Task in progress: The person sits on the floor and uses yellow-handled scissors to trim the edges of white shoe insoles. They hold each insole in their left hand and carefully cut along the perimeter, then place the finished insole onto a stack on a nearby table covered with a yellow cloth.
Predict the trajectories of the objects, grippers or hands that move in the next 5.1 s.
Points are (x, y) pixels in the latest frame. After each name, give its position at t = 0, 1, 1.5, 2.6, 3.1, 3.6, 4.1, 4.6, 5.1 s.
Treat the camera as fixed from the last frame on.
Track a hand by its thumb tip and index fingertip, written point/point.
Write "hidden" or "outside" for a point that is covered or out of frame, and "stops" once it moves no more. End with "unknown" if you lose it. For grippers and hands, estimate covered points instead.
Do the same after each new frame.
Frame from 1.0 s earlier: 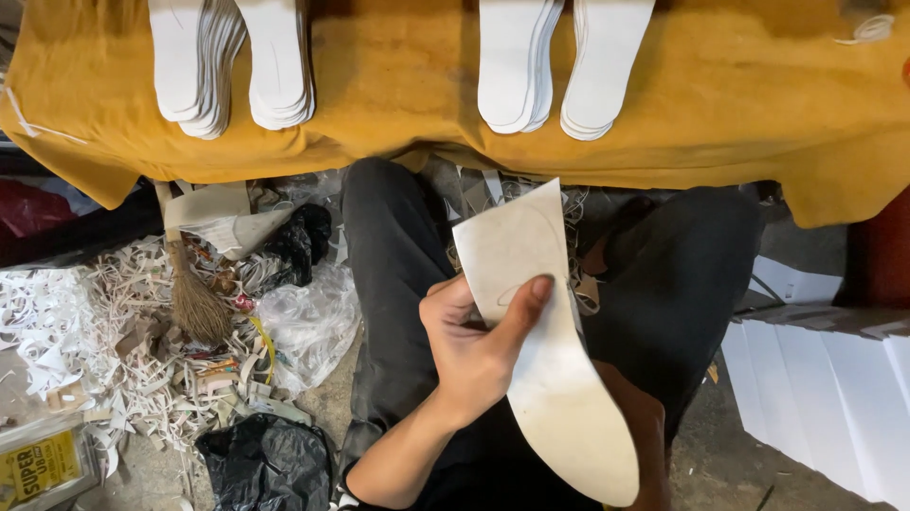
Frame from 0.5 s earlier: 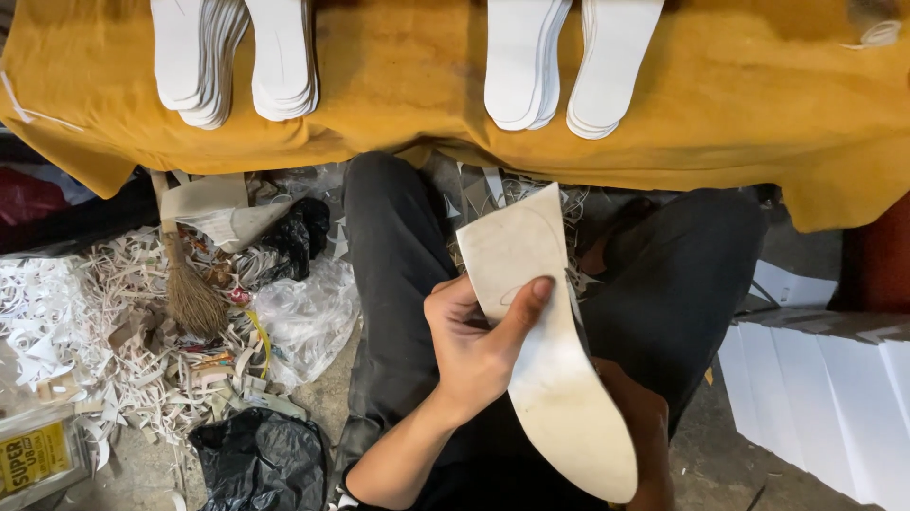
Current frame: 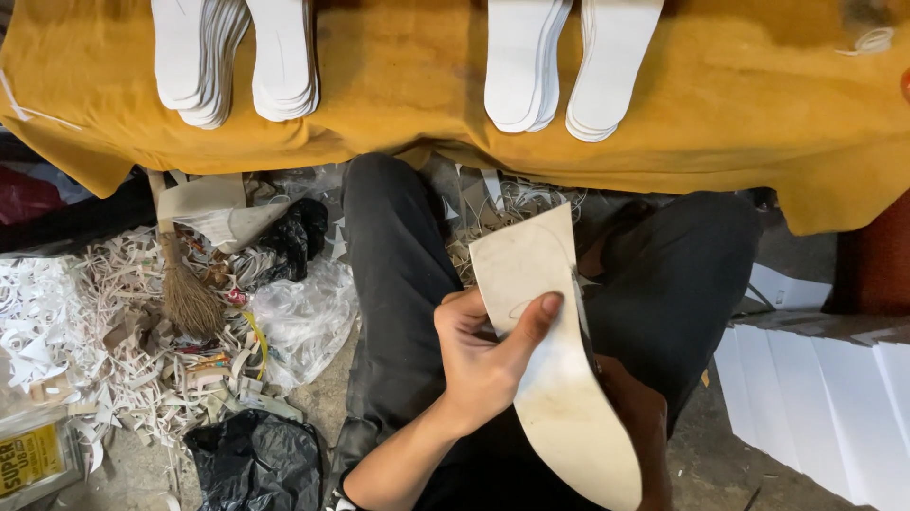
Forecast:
white shoe insole: (556, 362) (543, 363) (534, 375) (505, 365) (488, 374) (482, 381) (496, 367) (456, 330) (440, 325)
yellow-handled scissors: hidden (590, 361) (590, 369) (606, 398) (632, 393) (640, 392) (640, 386) (591, 370) (598, 386)
left hand: (554, 301)/(525, 340) (542, 286)/(504, 337) (542, 295)/(510, 340) (536, 302)/(482, 340) (535, 319)/(464, 341) (539, 329)/(478, 350) (495, 335)/(515, 336) (550, 367)/(554, 340) (544, 288)/(546, 334)

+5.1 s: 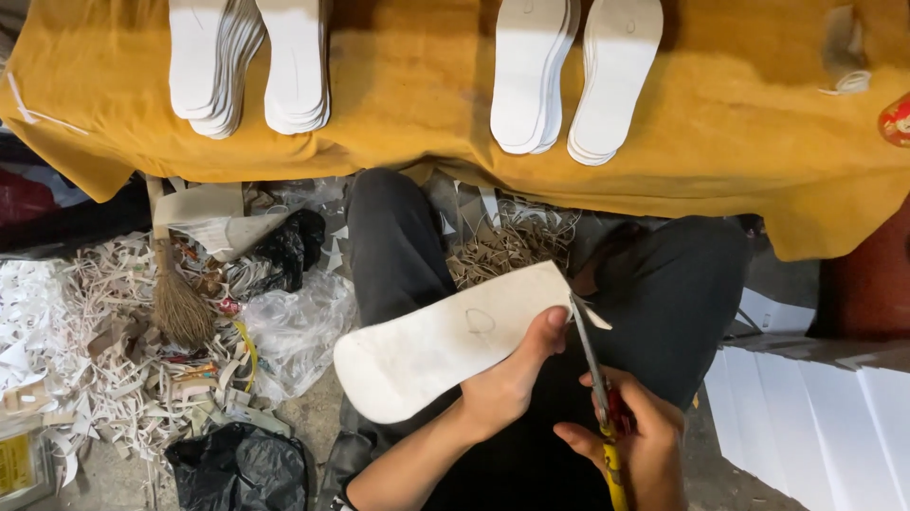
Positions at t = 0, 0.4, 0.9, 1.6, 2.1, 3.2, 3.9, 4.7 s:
white shoe insole: (454, 341) (469, 336) (466, 346) (456, 348) (453, 348) (431, 298) (429, 276) (585, 79)
yellow-handled scissors: (603, 405) (605, 408) (606, 413) (611, 415) (606, 415) (618, 416) (617, 417) (622, 293)
left hand: (557, 307)/(557, 352) (558, 311)/(569, 349) (558, 317)/(565, 352) (563, 324)/(561, 363) (564, 327)/(546, 365) (547, 326)/(543, 358) (536, 335)/(527, 351) (571, 175)/(615, 170)
right hand: (556, 422)/(585, 386) (560, 419)/(584, 392) (566, 420)/(587, 394) (573, 418)/(592, 398) (569, 421)/(585, 396) (577, 426)/(599, 401) (581, 435)/(599, 408) (612, 285)/(596, 289)

